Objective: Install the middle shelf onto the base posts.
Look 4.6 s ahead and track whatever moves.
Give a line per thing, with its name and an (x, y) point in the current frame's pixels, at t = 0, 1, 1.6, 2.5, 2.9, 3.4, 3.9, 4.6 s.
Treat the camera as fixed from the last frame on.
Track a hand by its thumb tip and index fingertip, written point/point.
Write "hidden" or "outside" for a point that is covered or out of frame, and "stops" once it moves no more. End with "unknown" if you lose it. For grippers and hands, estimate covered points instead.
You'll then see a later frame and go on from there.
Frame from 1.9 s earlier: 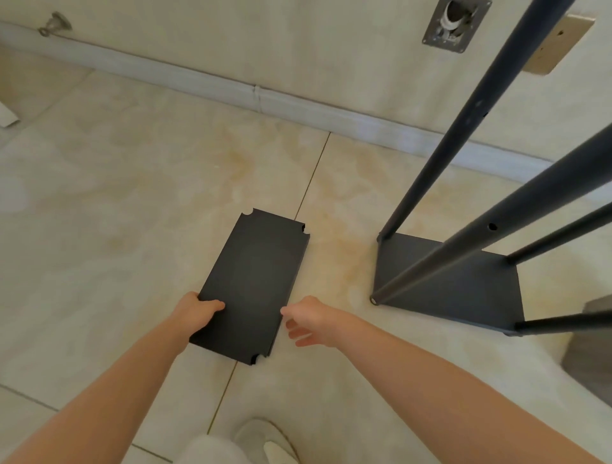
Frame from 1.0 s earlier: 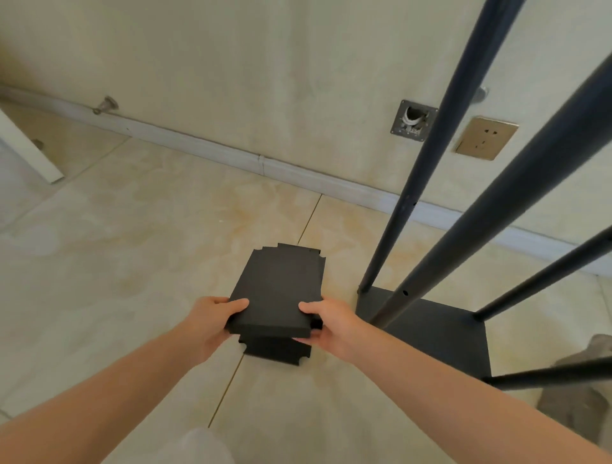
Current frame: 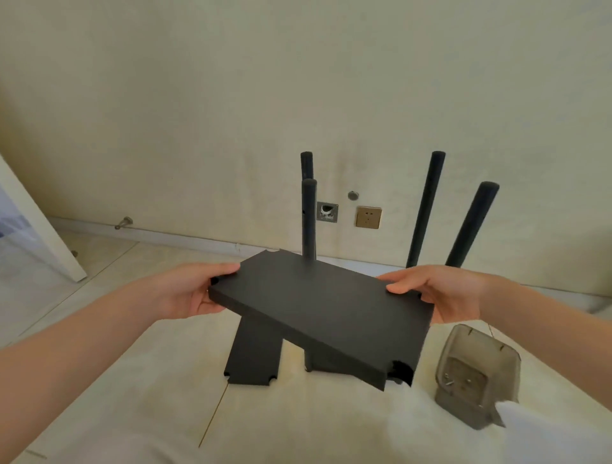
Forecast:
black shelf panel with notched corners: (320, 311) (409, 161) (390, 150) (387, 169) (387, 177) (386, 179) (388, 175) (375, 176)
left hand: (240, 266)/(242, 279) (306, 153)/(308, 168) (316, 147)/(317, 157) (314, 169)/(317, 172) (308, 169)/(319, 178) (319, 161)/(323, 172) (323, 163)/(321, 171) (318, 163)/(315, 172)
right hand: (386, 291)/(367, 289) (516, 157)/(505, 171) (467, 139)/(464, 154) (457, 159)/(454, 170) (466, 165)/(460, 177) (468, 170)/(459, 180) (467, 164)/(457, 170) (445, 168)/(436, 147)

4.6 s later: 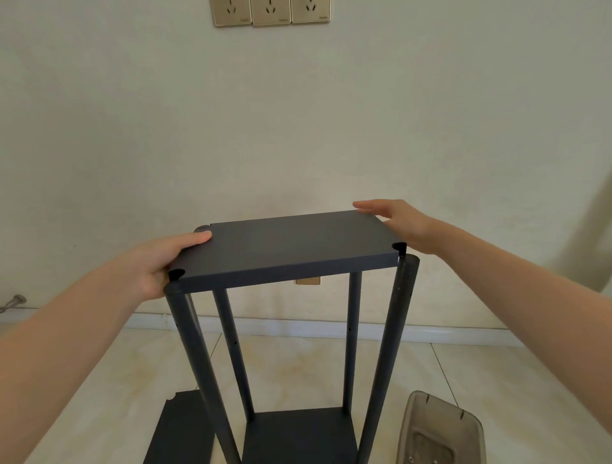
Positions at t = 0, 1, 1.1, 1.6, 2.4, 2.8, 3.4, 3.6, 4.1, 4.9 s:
black shelf panel with notched corners: (287, 247) (288, 255) (288, 255) (293, 254) (295, 274) (297, 294) (298, 316) (299, 325) (299, 345) (298, 351)
black rack base with four posts: (300, 438) (300, 438) (300, 438) (300, 438) (300, 438) (300, 438) (300, 438) (300, 438) (300, 438) (301, 457)
left hand: (214, 238)/(212, 249) (217, 238)/(216, 249) (216, 238)/(216, 248) (220, 241)/(221, 252) (215, 274)/(218, 278) (222, 295)/(226, 297) (226, 315)/(226, 322) (230, 327)/(229, 331) (235, 347)/(234, 352) (228, 358)/(230, 359)
right hand: (365, 231)/(355, 207) (368, 221)/(360, 214) (374, 222)/(375, 238) (381, 236)/(375, 256) (391, 269)/(387, 275) (404, 288)/(390, 293) (406, 310)/(388, 313) (404, 321)/(385, 325) (398, 352)/(380, 357) (387, 412)/(381, 394)

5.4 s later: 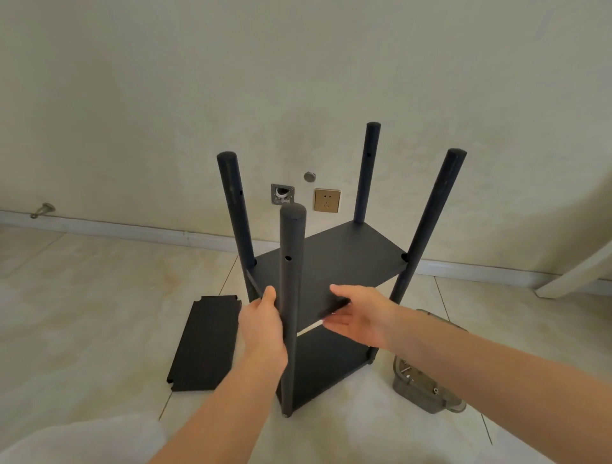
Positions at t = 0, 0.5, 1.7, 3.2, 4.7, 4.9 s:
black shelf panel with notched corners: (330, 266) (315, 272) (333, 273) (328, 290) (329, 294) (327, 296)
black rack base with four posts: (325, 362) (306, 374) (317, 374) (316, 385) (314, 388) (311, 391)
left hand: (272, 290)/(284, 302) (271, 351)/(270, 345) (278, 301)/(288, 304) (287, 329)/(291, 328) (283, 330)/(293, 331) (272, 330)/(281, 339)
right hand: (328, 293)/(329, 296) (348, 300)/(341, 293) (376, 323)/(358, 323) (377, 328)/(365, 329) (371, 333)/(364, 332) (368, 334)/(361, 335)

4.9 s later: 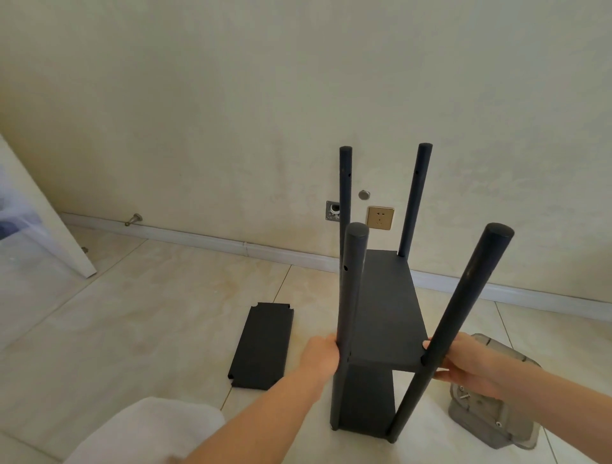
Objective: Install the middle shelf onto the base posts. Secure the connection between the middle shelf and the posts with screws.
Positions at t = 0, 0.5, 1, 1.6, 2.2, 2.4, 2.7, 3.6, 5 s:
black shelf panel with notched corners: (384, 308) (392, 305) (376, 304) stops
translucent plastic hardware bin: (493, 407) (493, 407) (493, 407) (493, 407) (504, 388) (499, 391) (469, 415) (440, 440) (440, 440)
left hand: (331, 336)/(339, 345) (325, 343)/(332, 345) (375, 357)/(375, 356) (373, 356)/(374, 355) (372, 358)/(374, 354) (374, 358)/(374, 354) (373, 357)/(374, 353) (371, 356)/(372, 354) (371, 356)/(370, 349)
right hand: (427, 349)/(419, 349) (431, 358)/(417, 358) (395, 355)/(391, 361) (440, 371)/(440, 380) (469, 414)/(470, 406) (469, 417)/(463, 408) (428, 441)/(425, 435) outside (409, 421)/(408, 428)

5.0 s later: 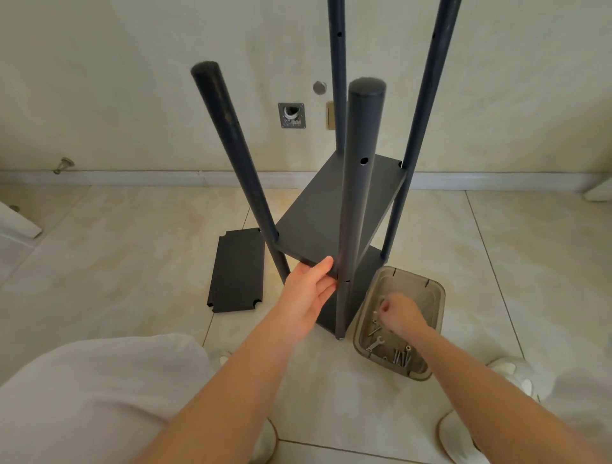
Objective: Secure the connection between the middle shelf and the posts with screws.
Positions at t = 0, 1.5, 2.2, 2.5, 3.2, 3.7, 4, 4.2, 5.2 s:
silver screw: (380, 310) (350, 287) stops
left hand: (333, 259)/(332, 254) (332, 261)/(325, 257) (332, 261)/(327, 255) (332, 261)/(327, 255) (332, 259)/(324, 252) (332, 259)/(324, 253) (330, 258)/(321, 251) (331, 259)/(320, 251) (337, 267)/(338, 265)
right hand: (380, 311)/(380, 317) (348, 296)/(355, 296) (345, 290)/(351, 288) stops

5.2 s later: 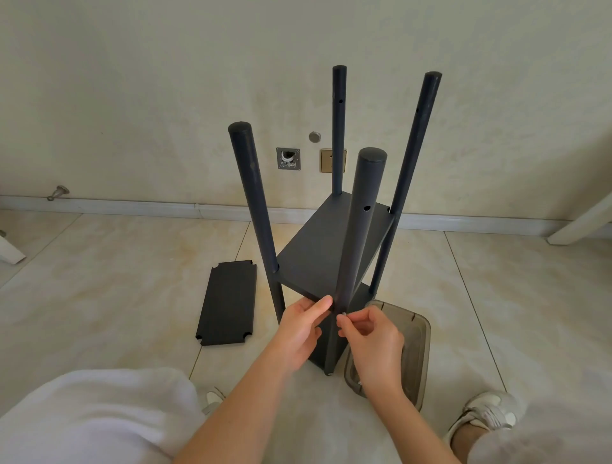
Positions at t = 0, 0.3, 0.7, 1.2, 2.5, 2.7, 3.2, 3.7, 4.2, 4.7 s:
left hand: (331, 298)/(332, 297) (333, 298)/(334, 295) (331, 298)/(334, 295) (330, 299)/(333, 294) (330, 300)/(332, 293) (328, 300)/(331, 292) (328, 297)/(330, 289) (329, 295)/(331, 287) (327, 294)/(329, 287) (310, 282)/(319, 284)
right hand: (339, 316)/(346, 319) (339, 316)/(346, 319) (339, 318)/(346, 320) (337, 316)/(343, 319) (335, 315)/(345, 317) (341, 321)/(342, 317) (341, 320)/(342, 314) (339, 318)/(338, 290) stops

